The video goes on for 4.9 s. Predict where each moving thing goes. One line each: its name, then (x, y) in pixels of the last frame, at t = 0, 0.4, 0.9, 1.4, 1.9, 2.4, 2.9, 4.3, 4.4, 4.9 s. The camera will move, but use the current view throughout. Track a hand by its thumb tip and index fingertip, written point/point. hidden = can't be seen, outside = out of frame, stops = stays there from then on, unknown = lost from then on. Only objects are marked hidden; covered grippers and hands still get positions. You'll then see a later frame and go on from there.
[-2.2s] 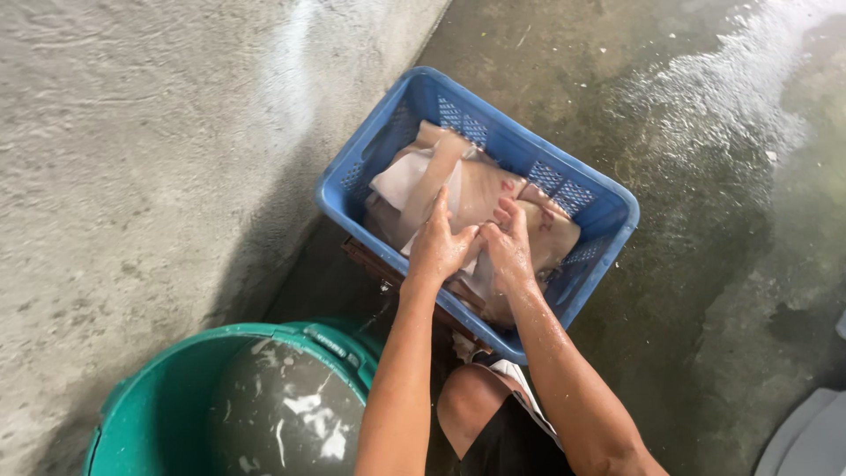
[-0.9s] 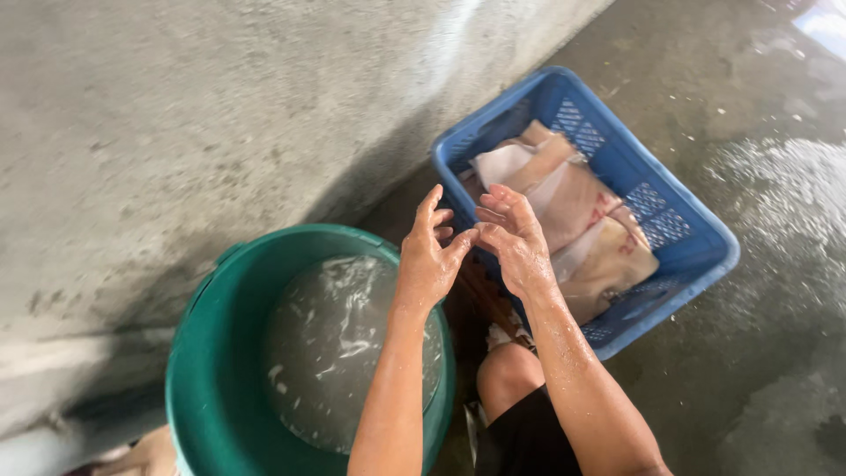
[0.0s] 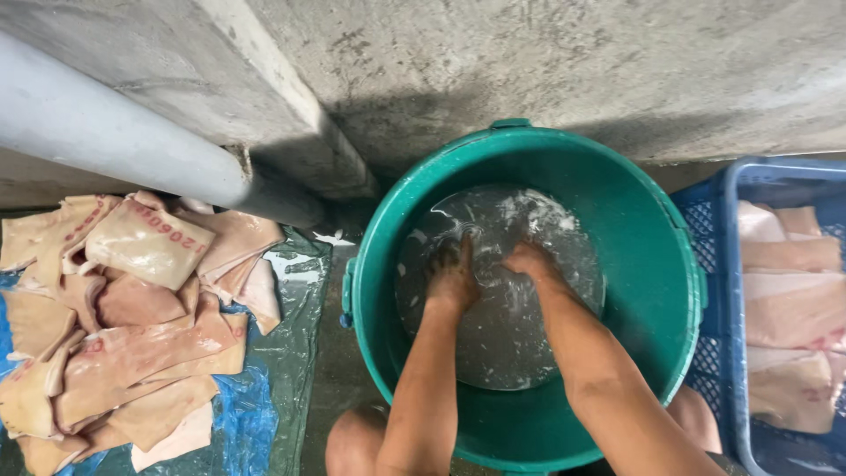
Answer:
long pale pork skin sheet: hidden hidden hidden (494, 308) (539, 239) (468, 271) (487, 271) (467, 287) (463, 289) (514, 216)
left hand: (478, 280)/(465, 229) (495, 279)/(504, 227) (477, 281)/(472, 217) (464, 285)/(461, 216) (522, 275)/(522, 253) (466, 259)/(456, 259) (471, 253)/(474, 260) (449, 232)/(449, 250) (448, 234)/(433, 249) (512, 259)/(514, 241)
right hand: (499, 269)/(510, 220) (470, 295)/(469, 249) (437, 300)/(432, 265) (478, 275)/(467, 258) (573, 189)/(566, 167) (492, 269)/(492, 261) (530, 265)/(527, 253) (464, 257)/(464, 255) (451, 250)/(459, 255) (542, 190)/(530, 184)

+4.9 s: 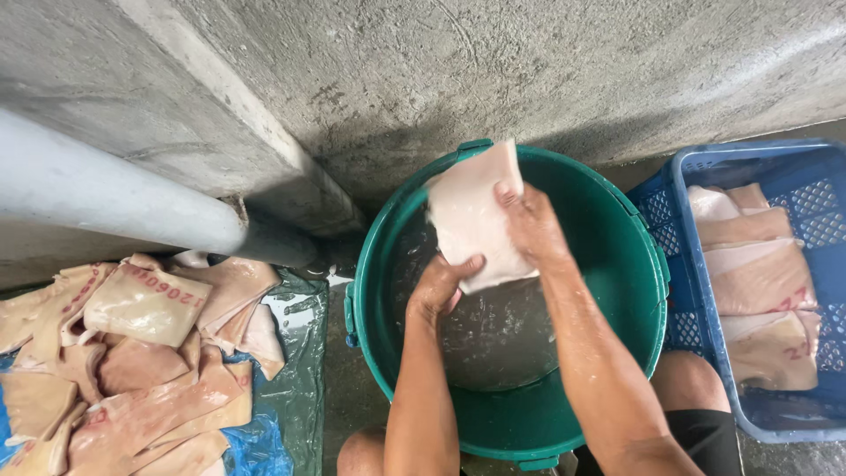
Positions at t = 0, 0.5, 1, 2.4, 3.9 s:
long pale pork skin sheet: (476, 218) (467, 204) (483, 287) (430, 279) (441, 259)
left hand: (479, 256)/(481, 241) (485, 240)/(433, 209) (470, 289)/(459, 291) (415, 259)/(437, 254) (475, 263)/(486, 260)
right hand: (494, 191)/(485, 188) (494, 216)/(481, 205) (507, 245)/(515, 260) (436, 263)/(450, 242) (463, 261)/(465, 249)

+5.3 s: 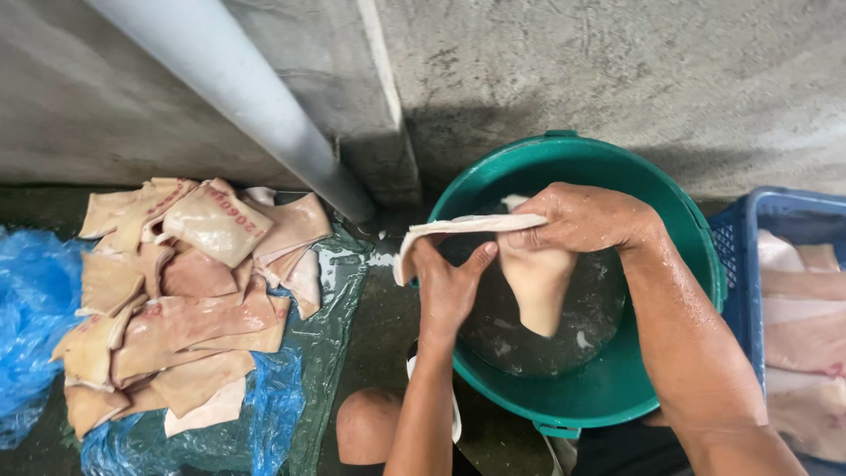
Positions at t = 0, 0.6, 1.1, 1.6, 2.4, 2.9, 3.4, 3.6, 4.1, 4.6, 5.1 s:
long pale pork skin sheet: (529, 262) (396, 268) (421, 253) (427, 267) stops
triangular pale pork skin piece: hidden hidden hidden hidden hidden hidden (557, 216) (547, 267) (521, 264) (532, 290) (496, 283)
left hand: (491, 244)/(442, 224) (358, 242)/(346, 227) (397, 225)/(388, 209) (516, 244)/(516, 208) (546, 278)/(560, 244) (535, 271)/(540, 229) (553, 234)/(551, 241) (539, 262)/(523, 266) (500, 256)/(505, 277) (535, 279)/(520, 282) (507, 274)/(493, 276)
right hand: (514, 247)/(507, 244) (404, 234)/(416, 225) (422, 213)/(423, 200) (517, 229)/(526, 204) (550, 299)/(560, 288) (520, 294)/(523, 290) (575, 209)/(570, 213) (565, 236)/(560, 247) (539, 255)/(538, 240) (544, 264)/(535, 267) (496, 240)/(493, 208)

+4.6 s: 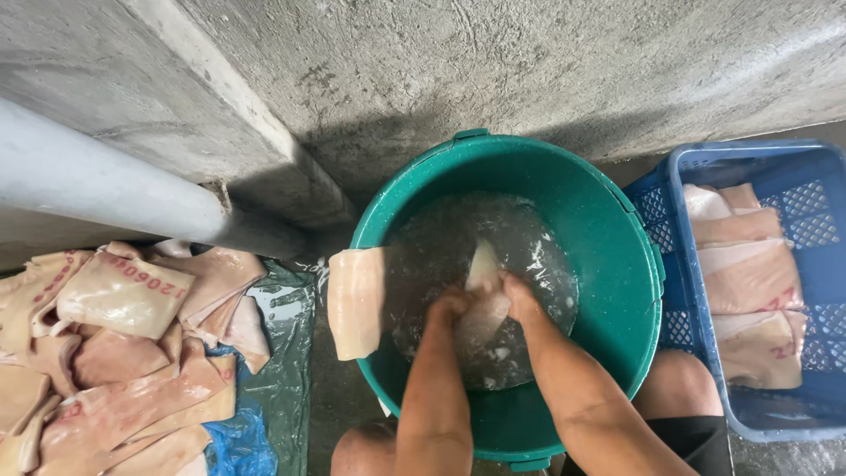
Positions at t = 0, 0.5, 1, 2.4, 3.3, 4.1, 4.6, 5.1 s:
long pale pork skin sheet: (360, 300) (360, 300) (353, 310) (549, 233) (632, 254) outside (790, 349) (750, 319)
triangular pale pork skin piece: (484, 291) (447, 291) (460, 311) (512, 258) (559, 270) outside (758, 382) (758, 374)
left hand: (484, 280)/(472, 283) (455, 280)/(443, 284) (446, 316)/(427, 302) (511, 289)/(510, 271) (563, 315)/(537, 246) outside (794, 384)/(807, 324) (779, 391)/(799, 339)
right hand: (490, 262)/(483, 266) (427, 258)/(418, 223) (374, 330)/(360, 273) (556, 263)/(541, 231) (663, 297)/(703, 251) outside (810, 406)/outside (785, 383)/(822, 393)

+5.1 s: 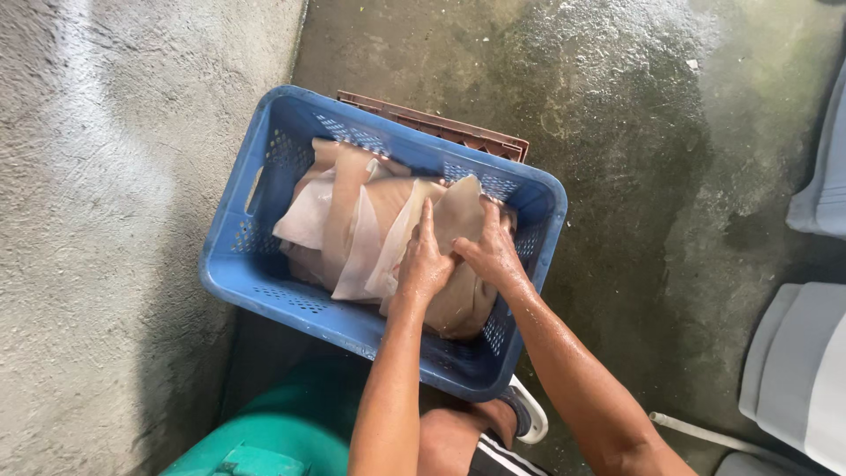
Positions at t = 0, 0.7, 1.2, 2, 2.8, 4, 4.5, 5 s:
triangular pale pork skin piece: (456, 225) (424, 215) stops
left hand: (463, 250)/(422, 196) (370, 317)/(303, 275) outside outside outside outside outside outside
right hand: (457, 243)/(486, 196) (361, 310)/(381, 220) outside outside (316, 466)/(310, 439) outside (264, 462)/(277, 453) outside

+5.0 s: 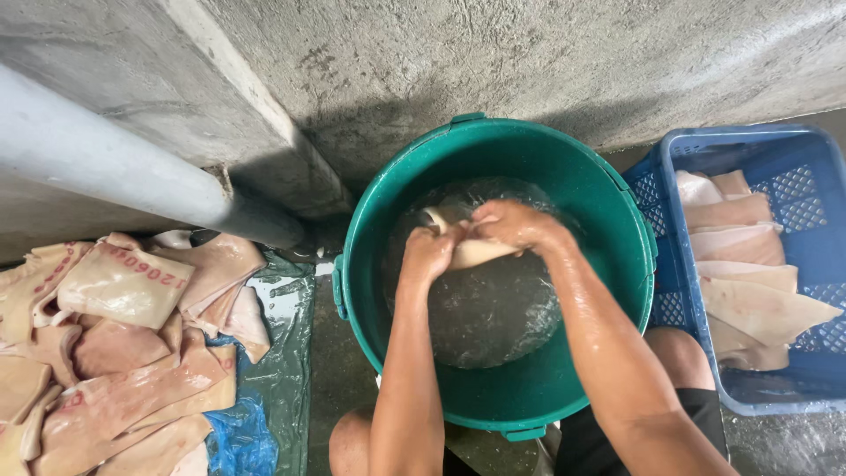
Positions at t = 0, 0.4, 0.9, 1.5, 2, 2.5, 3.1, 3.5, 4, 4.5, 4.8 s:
pork skin piece with red stamp: (473, 246) (442, 241) (468, 230) (450, 195) (435, 191) (453, 255) (445, 225) (472, 255) (483, 189) (586, 150) (728, 176)
small whitish pork skin piece: hidden hidden hidden hidden hidden (421, 228) (454, 263) (468, 256) (489, 245) (573, 233) (658, 237)
left hand: (460, 229)/(454, 244) (446, 256)/(442, 265) (481, 255)/(466, 238) (427, 206)/(424, 197) (422, 201)/(408, 191) (446, 241)/(433, 242) (452, 244)/(448, 250) (460, 254)/(441, 264) (475, 203)/(468, 194) (559, 173)/(555, 160) (673, 185)/(674, 157)
right hand: (484, 233)/(483, 232) (469, 280)/(460, 263) (481, 216)/(475, 220) (445, 223)/(446, 232) (422, 223)/(417, 229) (460, 255)/(454, 243) (467, 231)/(454, 204) (480, 272)/(485, 255) (498, 203)/(511, 195) (639, 149)/(633, 122) (800, 176)/(782, 158)

